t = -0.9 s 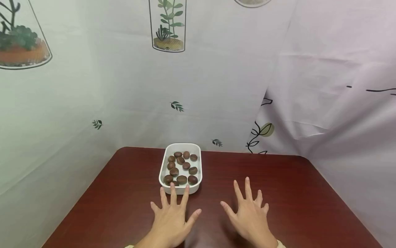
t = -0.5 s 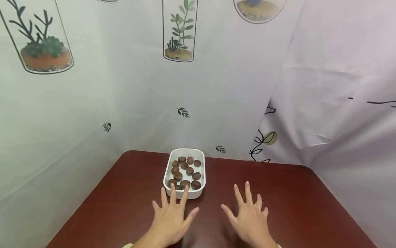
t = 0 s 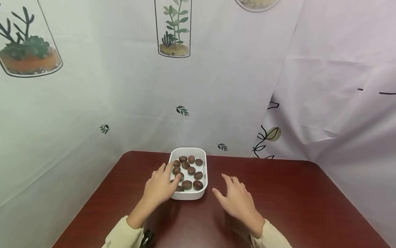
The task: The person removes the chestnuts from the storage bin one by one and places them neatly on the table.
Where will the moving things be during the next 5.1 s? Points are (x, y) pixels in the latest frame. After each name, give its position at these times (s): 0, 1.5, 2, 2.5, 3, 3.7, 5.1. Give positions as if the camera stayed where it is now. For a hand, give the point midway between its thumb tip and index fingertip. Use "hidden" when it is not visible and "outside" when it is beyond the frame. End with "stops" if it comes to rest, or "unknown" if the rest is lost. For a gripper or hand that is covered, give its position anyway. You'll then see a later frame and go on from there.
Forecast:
brown chestnut: (187, 185) (181, 188) (181, 188) (205, 174) (221, 182) stops
left hand: (173, 170) (166, 165) stops
right hand: (215, 183) (177, 188) (176, 189) (198, 172) (216, 183) (220, 181) (172, 193)

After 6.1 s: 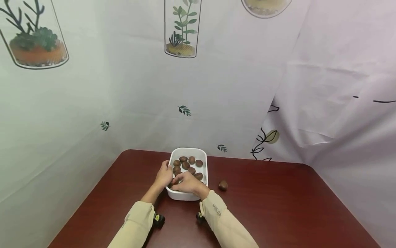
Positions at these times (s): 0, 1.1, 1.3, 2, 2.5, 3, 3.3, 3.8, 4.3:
dark brown chestnut: (175, 184) (229, 179) (234, 182) (234, 186) stops
right hand: (167, 190) (228, 180) (232, 183) (234, 187) (228, 176) (186, 175) (176, 178) (167, 187) (169, 186)

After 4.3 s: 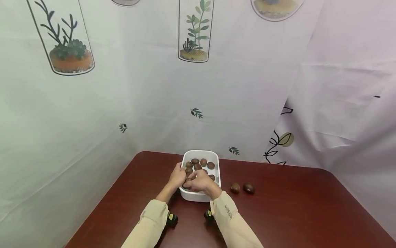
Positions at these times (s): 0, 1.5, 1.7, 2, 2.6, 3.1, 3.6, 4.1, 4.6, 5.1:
brown chestnut: (187, 184) (253, 183) (258, 182) (261, 186) (260, 189) stops
right hand: (182, 186) (251, 182) (255, 184) (258, 187) (259, 190) (262, 188) (240, 173) (211, 169) (199, 173) (197, 175)

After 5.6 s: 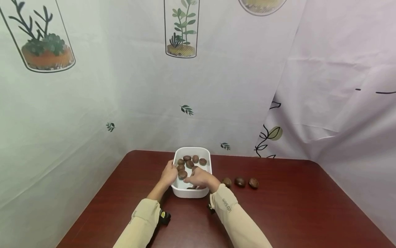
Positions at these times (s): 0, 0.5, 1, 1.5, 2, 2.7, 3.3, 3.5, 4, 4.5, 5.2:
brown chestnut: (198, 185) (187, 186) (183, 185) (180, 185) (186, 178) (205, 172) (226, 171) (229, 172) (239, 174) (249, 176) (261, 178)
right hand: (183, 184) (179, 190) (174, 191) (175, 185) (183, 178) (204, 171) (226, 170) (230, 171) (240, 173) (251, 173) (263, 177)

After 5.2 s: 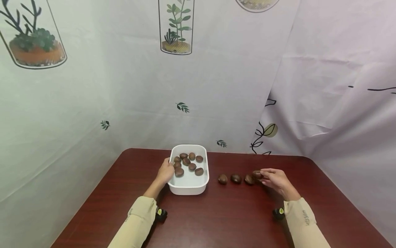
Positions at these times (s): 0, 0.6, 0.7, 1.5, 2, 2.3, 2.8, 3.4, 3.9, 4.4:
right hand: (258, 174) (260, 179) (260, 179) (261, 180) (260, 173) (246, 167) (215, 162) (184, 171) (174, 181) (169, 184)

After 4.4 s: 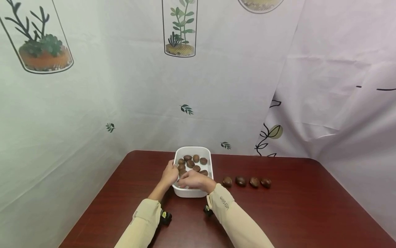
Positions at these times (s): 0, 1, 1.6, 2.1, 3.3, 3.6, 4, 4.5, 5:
brown chestnut: (183, 175) (182, 176) (182, 175) (181, 176) (179, 181) (180, 181) (183, 172) (191, 171) (205, 171)
right hand: (173, 186) (176, 182) (179, 177) (176, 180) (175, 182) (175, 181) (180, 175) (189, 173) (204, 173)

